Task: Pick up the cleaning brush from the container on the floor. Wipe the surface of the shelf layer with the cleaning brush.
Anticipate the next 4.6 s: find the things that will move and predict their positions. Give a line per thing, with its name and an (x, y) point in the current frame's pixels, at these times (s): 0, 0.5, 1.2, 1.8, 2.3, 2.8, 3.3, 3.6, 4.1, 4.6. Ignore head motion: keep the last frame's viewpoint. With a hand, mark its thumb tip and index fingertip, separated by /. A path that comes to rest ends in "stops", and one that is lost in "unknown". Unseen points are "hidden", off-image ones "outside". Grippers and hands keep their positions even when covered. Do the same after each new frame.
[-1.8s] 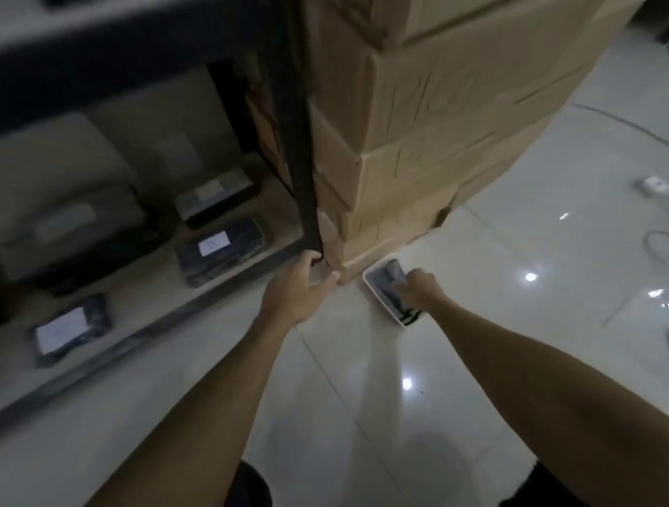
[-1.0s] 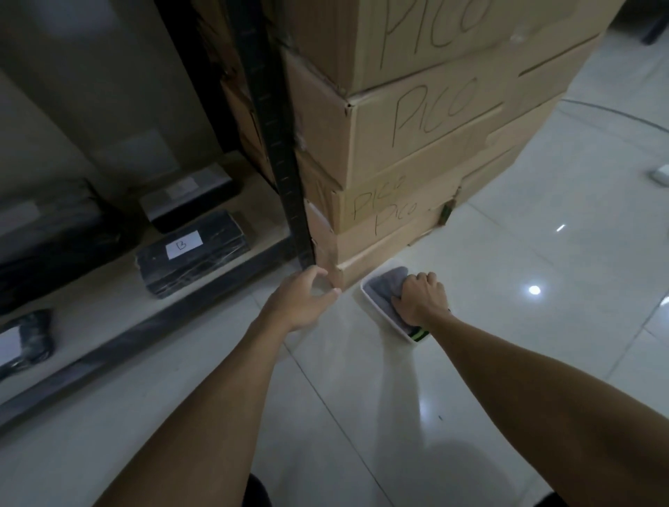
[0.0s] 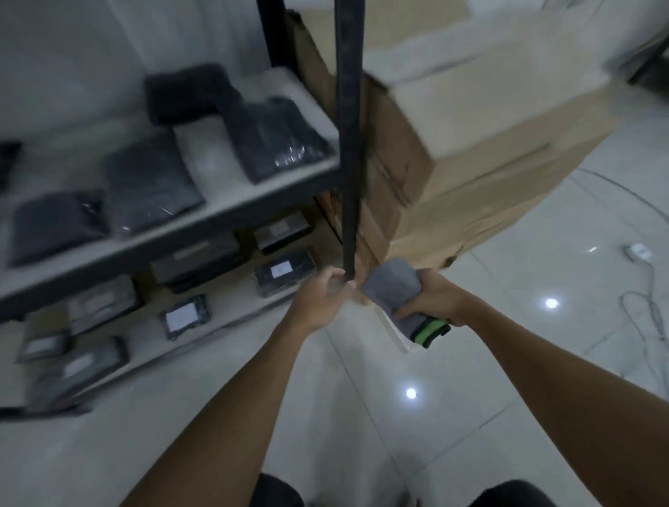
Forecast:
grey cleaning brush with green stripe: (402, 303) hidden hidden hidden outside outside outside outside outside outside

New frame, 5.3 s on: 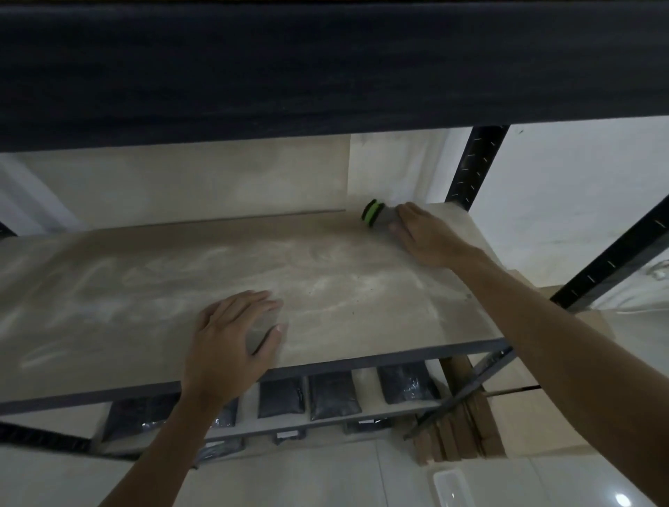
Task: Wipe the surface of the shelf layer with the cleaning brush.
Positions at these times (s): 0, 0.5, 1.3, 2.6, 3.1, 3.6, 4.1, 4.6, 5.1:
grey cleaning brush with green stripe: (388, 220) (419, 220) (457, 241) (464, 257) (459, 251) (438, 243) (385, 218) (356, 211) (342, 236)
right hand: (393, 224)/(398, 224) (425, 224)/(432, 229) (458, 247)/(465, 249) (467, 271)/(476, 258) (464, 254)/(474, 250) (433, 238)/(440, 243) (386, 218)/(383, 213) (355, 216)/(352, 210) (345, 240)/(331, 229)

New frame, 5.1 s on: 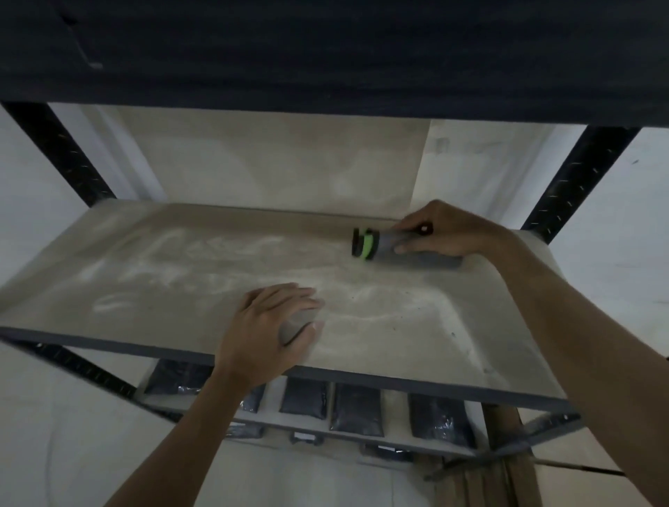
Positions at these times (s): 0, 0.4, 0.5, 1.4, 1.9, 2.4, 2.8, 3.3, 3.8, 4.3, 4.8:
grey cleaning brush with green stripe: (397, 246) (395, 249) (399, 263) (473, 258) (438, 325) (510, 293) (405, 366) (485, 306) (324, 377) (439, 247) (441, 238)
left hand: (312, 323)/(319, 303) (311, 324)/(318, 303) (310, 324)/(317, 304) (310, 325)/(316, 306) (310, 327)/(316, 309) (310, 327)/(315, 307) (311, 327)/(317, 308) (311, 326)/(316, 309) (268, 312)/(279, 300) (189, 300)/(199, 290) (188, 302)/(196, 289)
right hand: (400, 251)/(387, 237) (397, 259)/(388, 238) (404, 273)/(393, 251) (470, 254)/(463, 248) (437, 339)/(433, 322) (515, 304)/(520, 283) (411, 381)/(414, 347) (499, 345)/(503, 301) (329, 398)/(336, 352) (444, 257)/(454, 247) (444, 244)/(453, 237)

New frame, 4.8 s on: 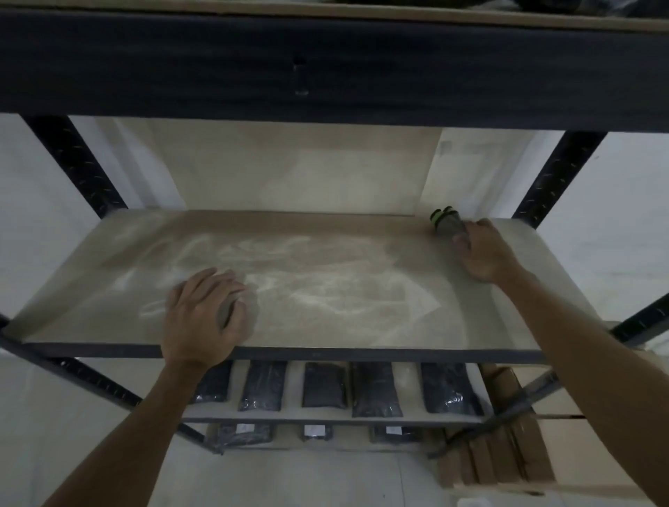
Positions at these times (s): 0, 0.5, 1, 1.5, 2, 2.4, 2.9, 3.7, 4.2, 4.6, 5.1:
grey cleaning brush with green stripe: (453, 228) (422, 217) (384, 213) (363, 202) (347, 212) (336, 253) (312, 259) (342, 219) (375, 225) (372, 262) (417, 255)
right hand: (457, 233)/(461, 227) (428, 221)/(430, 219) (391, 214)/(391, 211) (370, 205)/(365, 197) (353, 214)/(347, 203) (343, 251)/(330, 244) (320, 258)/(309, 257) (347, 220)/(340, 214) (378, 227)/(372, 216) (379, 269)/(373, 253) (423, 264)/(421, 251)

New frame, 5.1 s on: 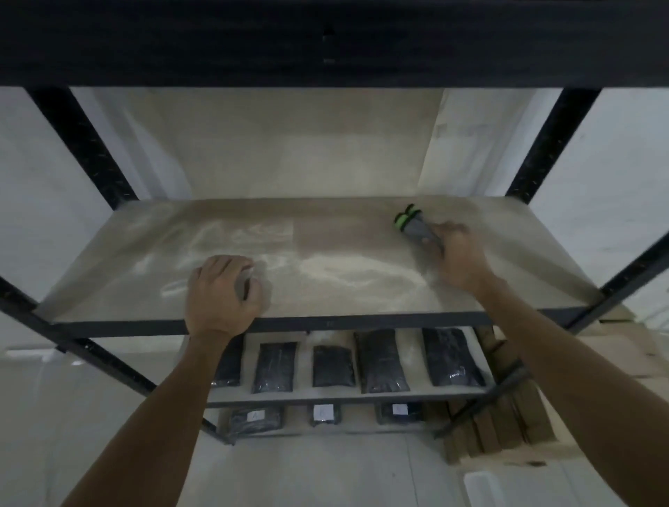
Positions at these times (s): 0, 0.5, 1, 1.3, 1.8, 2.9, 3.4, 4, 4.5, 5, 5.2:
grey cleaning brush with green stripe: (419, 230) (439, 233) (372, 283) (378, 265) (324, 325) (373, 231) (366, 224) (329, 227) (301, 200) (274, 190) (264, 217)
left hand: (251, 279)/(248, 271) (250, 279)/(249, 272) (250, 281)/(249, 273) (250, 278)/(248, 271) (246, 276)/(247, 268) (130, 264)/(123, 263) (132, 267)/(127, 264) (141, 268)/(139, 266) stops
right hand: (425, 237)/(423, 227) (445, 233)/(448, 224) (380, 291)/(380, 273) (387, 279)/(386, 272) (332, 336)/(324, 308) (381, 240)/(384, 239) (370, 219)/(379, 221) (335, 232)/(341, 232) (309, 201)/(313, 201) (281, 193)/(278, 186) (271, 219)/(273, 221)

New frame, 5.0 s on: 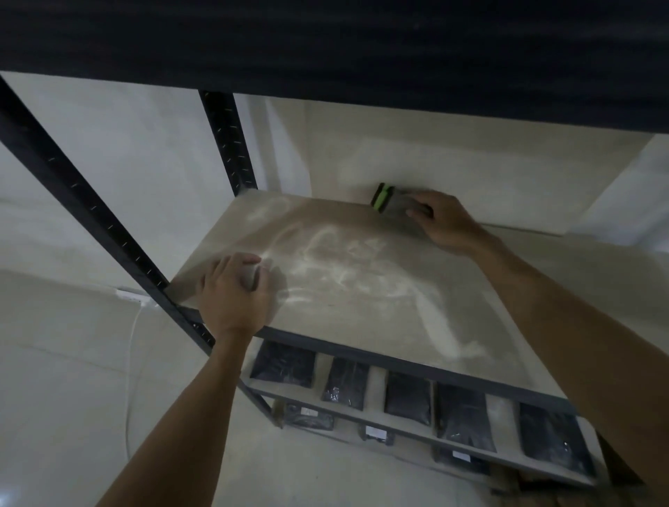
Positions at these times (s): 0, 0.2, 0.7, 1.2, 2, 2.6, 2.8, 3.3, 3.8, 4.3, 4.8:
grey cleaning brush with green stripe: (401, 204) (387, 234) (380, 225) (408, 224) (425, 283) (455, 310) (467, 271) (385, 242) (353, 249) (345, 253) (344, 269)
right hand: (410, 209)/(405, 199) (395, 237)/(394, 239) (391, 231)/(383, 220) (417, 229)/(413, 230) (433, 291)/(425, 277) (465, 325)/(464, 310) (474, 279)/(473, 278) (392, 247)/(386, 241) (363, 246)/(349, 241) (352, 253)/(337, 246) (356, 272)/(338, 259)

